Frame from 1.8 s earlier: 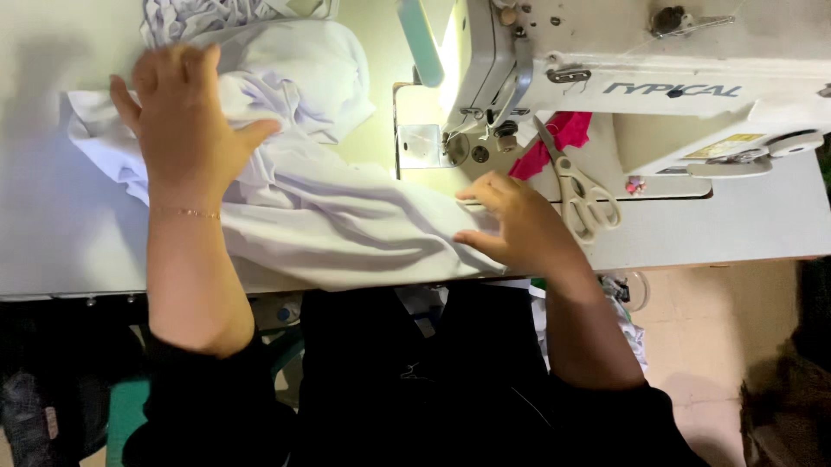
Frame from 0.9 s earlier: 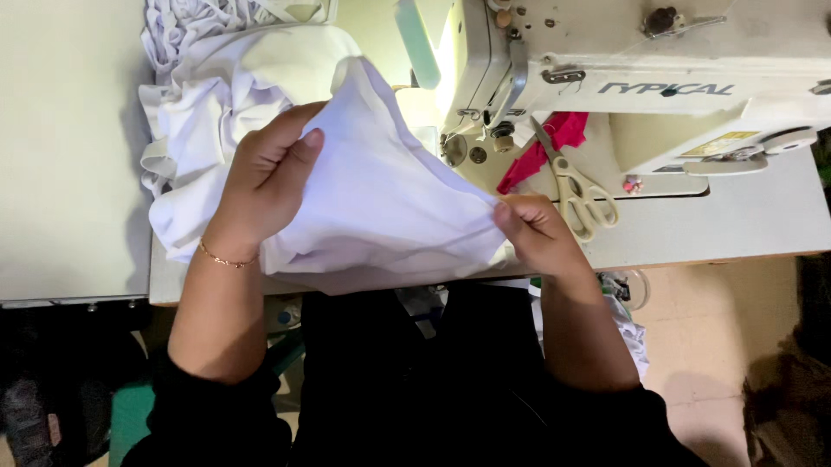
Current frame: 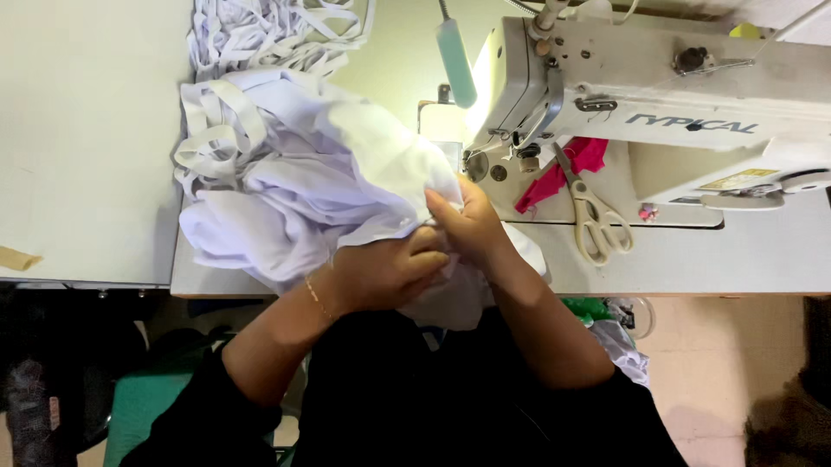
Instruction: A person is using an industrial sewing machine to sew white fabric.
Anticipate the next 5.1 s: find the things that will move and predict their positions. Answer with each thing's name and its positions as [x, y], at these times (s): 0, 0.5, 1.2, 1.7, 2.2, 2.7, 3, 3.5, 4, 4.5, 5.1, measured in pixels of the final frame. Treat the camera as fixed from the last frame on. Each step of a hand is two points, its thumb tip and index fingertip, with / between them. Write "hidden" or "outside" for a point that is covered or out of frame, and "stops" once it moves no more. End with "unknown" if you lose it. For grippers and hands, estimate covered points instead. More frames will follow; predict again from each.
white fabric garment: [331, 182] [357, 210] [295, 184] [281, 185] [303, 181] [314, 180] [313, 183] [351, 171] [313, 188] [335, 180] [336, 186]
left hand: [441, 273]/[445, 263] [339, 206]/[355, 195] [258, 193]/[264, 133] [402, 172]/[402, 170] [415, 155]/[433, 154] [453, 166]/[471, 167] [495, 226]/[484, 222] outside/[281, 3] [523, 261]/[519, 249] [331, 231]/[303, 210] [317, 214]/[314, 191]
right hand: [428, 195]/[426, 186] [453, 236]/[493, 238] [424, 237]/[448, 249] [420, 249]/[421, 239] [486, 208]/[481, 211] [481, 214]/[471, 211] [509, 189]/[505, 189] [493, 288]/[517, 286] [533, 222]/[521, 229] [631, 192]/[645, 208] [514, 191]/[504, 198]

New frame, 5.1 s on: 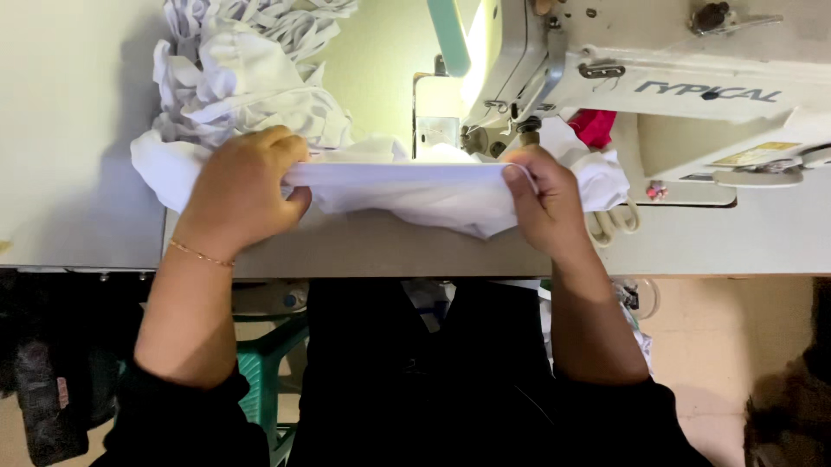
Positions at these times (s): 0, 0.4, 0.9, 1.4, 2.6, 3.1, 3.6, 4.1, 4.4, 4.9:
white fabric garment: [325, 162] [313, 150] [322, 156] [286, 117] [276, 94] [274, 130] [272, 121] [283, 115] [277, 137] [284, 134]
left hand: [306, 192]/[303, 168] [182, 90]/[209, 76] [224, 55]/[184, 79] [162, 57]/[190, 35] [100, 171]/[114, 78] [305, 267]/[308, 194] [316, 230]/[302, 198] [156, 165]/[210, 151] [324, 256]/[310, 267] [337, 207]/[315, 157]
right hand: [512, 165]/[501, 173] [540, 195]/[537, 200] [577, 184]/[548, 161] [667, 187]/[671, 164] [468, 173]/[445, 135] [469, 212]/[454, 200] [494, 202]/[500, 190] [484, 145]/[453, 151] [472, 214]/[451, 214] [480, 250]/[465, 235]

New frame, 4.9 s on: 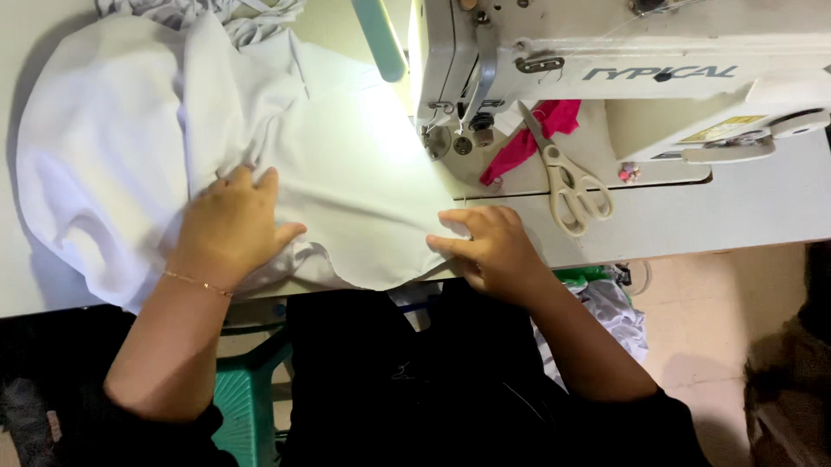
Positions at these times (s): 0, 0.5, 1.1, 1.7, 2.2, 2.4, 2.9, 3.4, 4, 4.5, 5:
white fabric garment: [234, 156] [215, 157] [216, 156] [246, 159] [236, 179] [247, 180] [258, 186] [256, 190] [264, 194] [267, 200] [268, 203]
cream-handled scissors: [561, 169] [561, 169] [561, 169] [558, 168] [567, 198] [525, 266] [502, 313] [477, 290] [476, 292] [473, 293] [472, 286]
left hand: [300, 224]/[273, 174] [303, 50]/[327, 47] [352, 84]/[329, 44] [424, 225]/[415, 169] [438, 256]/[441, 243] [444, 246]/[441, 243] [437, 243]/[436, 251] [443, 252]/[442, 259] [447, 246]/[445, 252] stops
right hand: [452, 255]/[434, 241] [429, 276]/[420, 249] [428, 277]/[420, 257] [564, 209]/[574, 190] [579, 261]/[594, 199] [534, 314]/[527, 263] [510, 358]/[502, 318] [476, 320]/[477, 292] [475, 322]/[475, 299] [472, 325]/[473, 301] [475, 313]/[470, 298]

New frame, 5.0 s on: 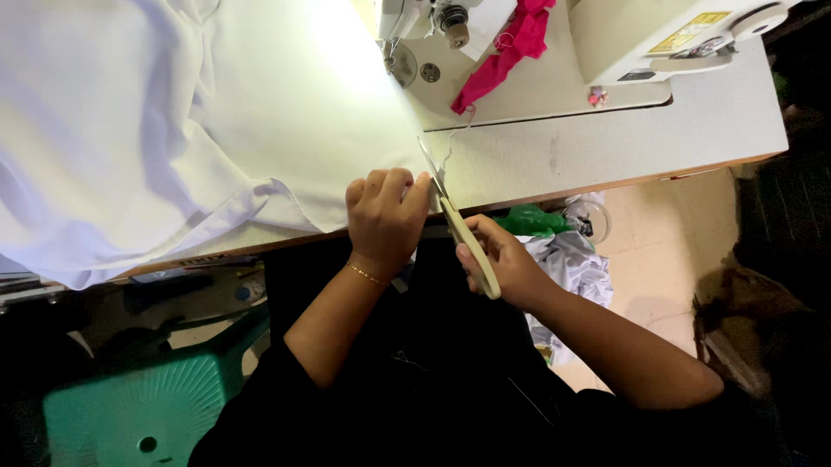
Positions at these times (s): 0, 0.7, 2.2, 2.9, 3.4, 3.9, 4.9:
cream-handled scissors: [454, 217] [448, 215] [448, 204] [442, 201] [441, 209] [440, 212] [433, 206]
left hand: [422, 183]/[424, 182] [417, 193]/[422, 189] [429, 207]/[432, 197] [431, 220]/[435, 211] [429, 221]/[433, 214] [427, 227]/[431, 222] [430, 243]/[436, 237]
right hand: [459, 245]/[452, 233] [454, 239]/[447, 231] [450, 229]/[449, 221] [446, 231]/[445, 221] [443, 238]/[442, 226] [439, 242]/[442, 228] [431, 234]/[434, 224]

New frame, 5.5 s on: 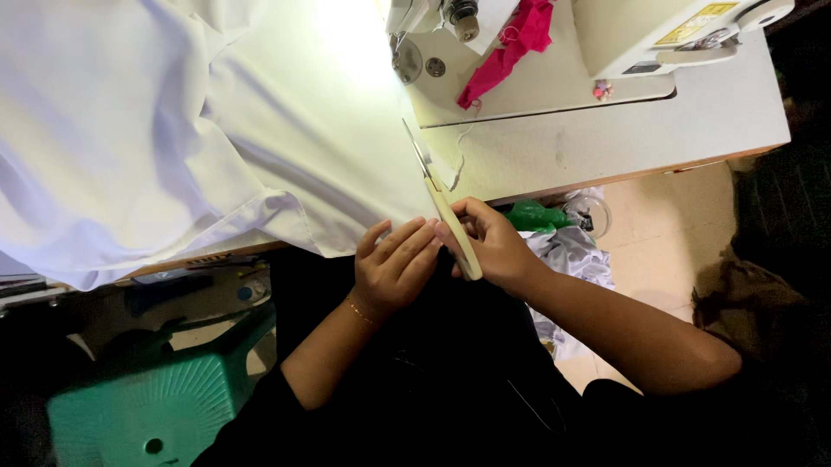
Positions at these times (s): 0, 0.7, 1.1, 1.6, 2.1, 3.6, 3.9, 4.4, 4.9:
left hand: [437, 247]/[443, 242] [439, 264]/[440, 251] [402, 206]/[415, 185] [406, 217]/[419, 195] [413, 229]/[425, 214] [410, 250]/[421, 233] [409, 255]/[420, 237] [407, 209]/[410, 162] [373, 182]/[329, 119]
right hand: [436, 227]/[439, 219] [435, 233]/[446, 219] [426, 234]/[447, 227] [424, 231]/[444, 231] [428, 230]/[444, 232] [424, 227]/[439, 234] [423, 229]/[441, 236] [427, 231]/[442, 237] [422, 238]/[446, 242]

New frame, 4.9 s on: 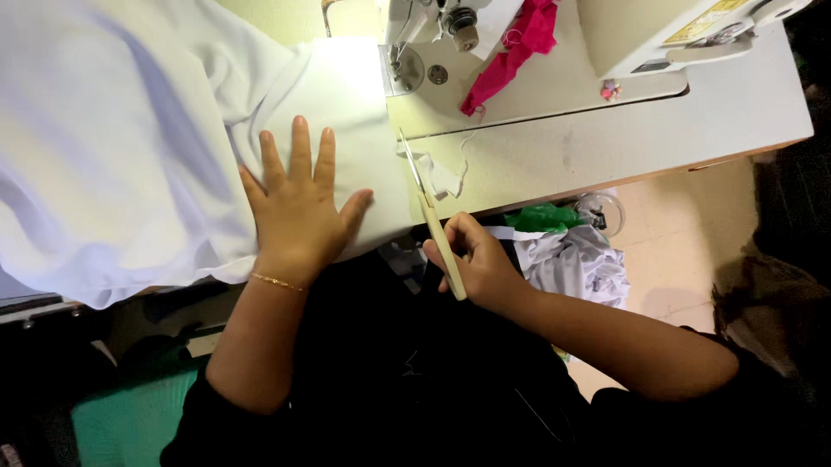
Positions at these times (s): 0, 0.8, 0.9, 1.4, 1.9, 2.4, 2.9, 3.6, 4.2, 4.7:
white fabric garment: [201, 149] [192, 149] [189, 146] [172, 135] [179, 140] [182, 144] stops
cream-handled scissors: [432, 218] [442, 215] [437, 211] [418, 188] [415, 182] [409, 164] [404, 159] [394, 141] [390, 130] [388, 122]
left hand: [374, 191]/[329, 129] [392, 158]/[361, 85] [391, 159]/[360, 87] [388, 161]/[360, 91] [390, 161]/[358, 87] [391, 161]/[359, 88] [390, 161]/[359, 87] [389, 162]/[358, 88] [384, 158]/[359, 89] [379, 157]/[360, 89]
right hand: [425, 246]/[449, 249] [441, 250]/[473, 242] [436, 244]/[470, 237] [417, 223]/[448, 219] [409, 215]/[452, 215] [402, 198]/[448, 197] [399, 195]/[447, 195] [384, 172]/[436, 174] [385, 161]/[430, 164] [378, 152]/[422, 158]

